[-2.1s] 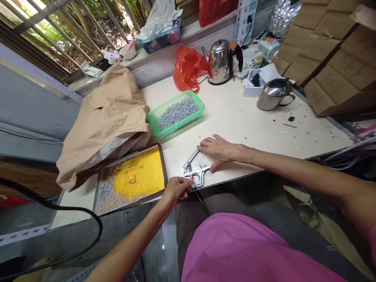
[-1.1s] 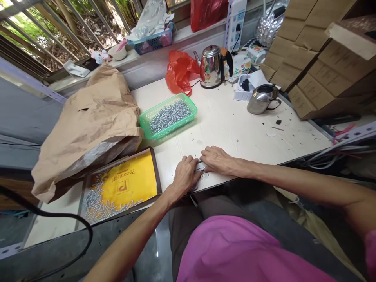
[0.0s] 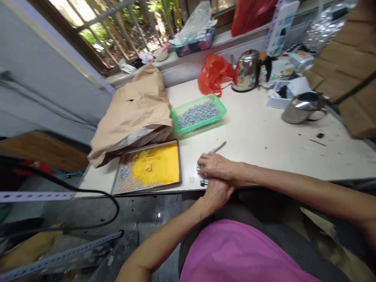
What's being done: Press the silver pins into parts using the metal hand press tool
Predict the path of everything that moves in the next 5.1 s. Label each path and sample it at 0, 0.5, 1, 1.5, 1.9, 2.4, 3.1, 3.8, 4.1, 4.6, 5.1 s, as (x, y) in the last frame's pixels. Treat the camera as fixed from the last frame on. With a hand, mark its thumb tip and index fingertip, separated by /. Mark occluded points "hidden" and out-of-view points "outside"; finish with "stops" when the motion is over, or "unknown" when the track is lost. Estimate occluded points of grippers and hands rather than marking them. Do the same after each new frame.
metal hand press pliers: (206, 166) (218, 175) (211, 173) (211, 173) (211, 173) (209, 167) (212, 165) (211, 166) (215, 162) (222, 162) (212, 163)
left hand: (238, 185)/(237, 171) (214, 186)/(208, 166) unknown
right hand: (208, 173)/(207, 174) (186, 143)/(187, 144) (206, 137)/(203, 124) (207, 137)/(205, 123) (210, 144)/(207, 131) (228, 169)/(227, 171) (229, 167)/(230, 169) (225, 169)/(221, 153) (225, 168)/(224, 158) (227, 161)/(228, 159) (227, 144)/(228, 145)

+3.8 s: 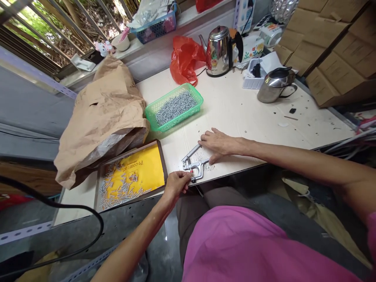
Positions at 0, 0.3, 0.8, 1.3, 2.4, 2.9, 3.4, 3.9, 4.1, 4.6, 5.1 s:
metal hand press pliers: (195, 162) (198, 157) (206, 156) (195, 159) (189, 169) (194, 161) (197, 161) (197, 163) (196, 163) (198, 163) (209, 155)
left hand: (194, 173)/(191, 182) (201, 167)/(197, 157) (206, 157)/(205, 156) (215, 168)/(218, 159) (127, 184)/(133, 184) (176, 169)/(175, 172) (194, 171)/(192, 175) (196, 174)/(193, 178) (195, 173)/(193, 178) (194, 164)/(193, 162) (211, 163)/(208, 151)
right hand: (209, 163)/(203, 147) (209, 161)/(207, 151) (210, 154)/(211, 152) (207, 137)/(208, 137) (179, 133)/(174, 129) (209, 163)/(210, 165) (211, 161)/(213, 164) (210, 167)/(202, 148) (210, 166)/(199, 145) (209, 162)/(201, 151) (217, 160)/(212, 152)

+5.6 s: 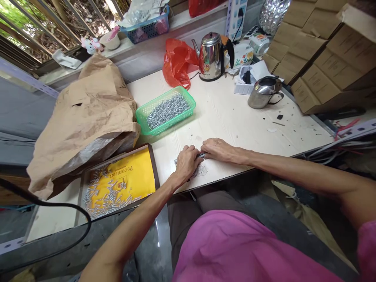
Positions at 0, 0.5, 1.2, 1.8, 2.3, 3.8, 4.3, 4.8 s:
metal hand press pliers: (200, 157) (186, 165) (180, 181) (183, 169) (192, 164) (201, 163) (199, 163) (190, 171)
left hand: (202, 159)/(200, 156) (213, 175)/(214, 165) (123, 190)/(128, 186) (142, 180)/(144, 180) (189, 175)/(187, 181) (202, 169)/(199, 154) (198, 167)/(196, 159) (182, 179)/(178, 183)
right hand: (205, 155)/(205, 154) (200, 141)/(200, 142) (162, 159)/(161, 161) (195, 171)/(194, 166) (208, 162)/(211, 165) (210, 167)/(206, 155) (206, 169)/(205, 157) (206, 154)/(205, 154)

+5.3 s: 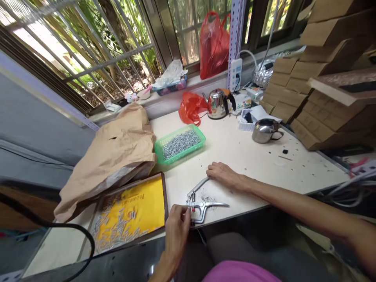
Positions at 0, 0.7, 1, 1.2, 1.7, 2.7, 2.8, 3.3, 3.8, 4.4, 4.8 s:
green plastic basket of silver pins: (180, 144) (177, 144) (181, 145) (185, 146) (186, 151) (192, 151) stops
yellow tray with silver pins: (129, 213) (129, 213) (129, 213) (129, 213) (129, 213) (139, 221) (144, 217) (143, 219) (137, 220) (130, 221) (130, 221)
left hand: (188, 206)/(188, 212) (171, 160)/(171, 160) (173, 164)/(175, 166) (178, 165)/(180, 166) (185, 169)/(186, 163) (88, 244)/(96, 238) (88, 243)/(96, 235) (104, 223)/(100, 217) (142, 213)/(139, 202) (138, 220)/(133, 208) (131, 217)/(123, 212)
right hand: (210, 175)/(211, 178) (197, 137)/(200, 133) (204, 138)/(205, 137) (208, 136)/(208, 134) (195, 145)/(194, 135) (169, 201)/(167, 193) (174, 197)/(170, 192) (173, 199)/(169, 196) (172, 199)/(169, 197) (143, 207)/(141, 197) (122, 211)/(127, 204)

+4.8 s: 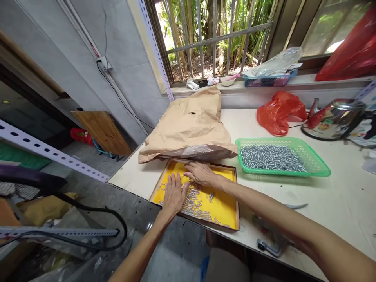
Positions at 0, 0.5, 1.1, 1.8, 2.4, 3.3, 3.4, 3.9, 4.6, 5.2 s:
left hand: (187, 184)/(178, 175) (181, 183)/(174, 173) (180, 186)/(177, 175) (181, 184)/(177, 175) (187, 185)/(186, 182) (198, 187)/(195, 190) (198, 186)/(195, 189) (188, 190)/(191, 185) (198, 195)/(199, 196) (189, 194)/(190, 191)
right hand: (184, 176)/(185, 171) (183, 171)/(183, 174) (189, 197)/(184, 181) (216, 194)/(214, 196) (211, 196)/(212, 200) (194, 182)/(195, 186) (196, 181)/(194, 184) (204, 188)/(203, 191) (203, 191)/(202, 192) (199, 191)/(199, 192)

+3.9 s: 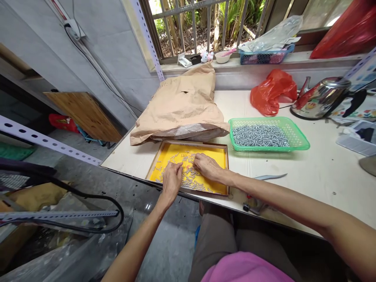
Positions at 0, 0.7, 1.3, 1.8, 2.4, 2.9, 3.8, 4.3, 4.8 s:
left hand: (181, 168)/(184, 164) (190, 172)/(191, 173) (182, 172)/(183, 170) (188, 166)/(189, 169) (183, 167)/(185, 170) (179, 169)/(180, 168) (188, 166)/(189, 170) (184, 171)/(184, 172) (191, 176)/(190, 176)
right hand: (196, 167)/(195, 169) (195, 168)/(194, 169) (191, 169)/(191, 170) (190, 163)/(188, 164) (185, 164)/(185, 164) (188, 170)/(187, 172) (188, 164)/(188, 161) (193, 175)/(193, 175) (191, 174)/(194, 174)

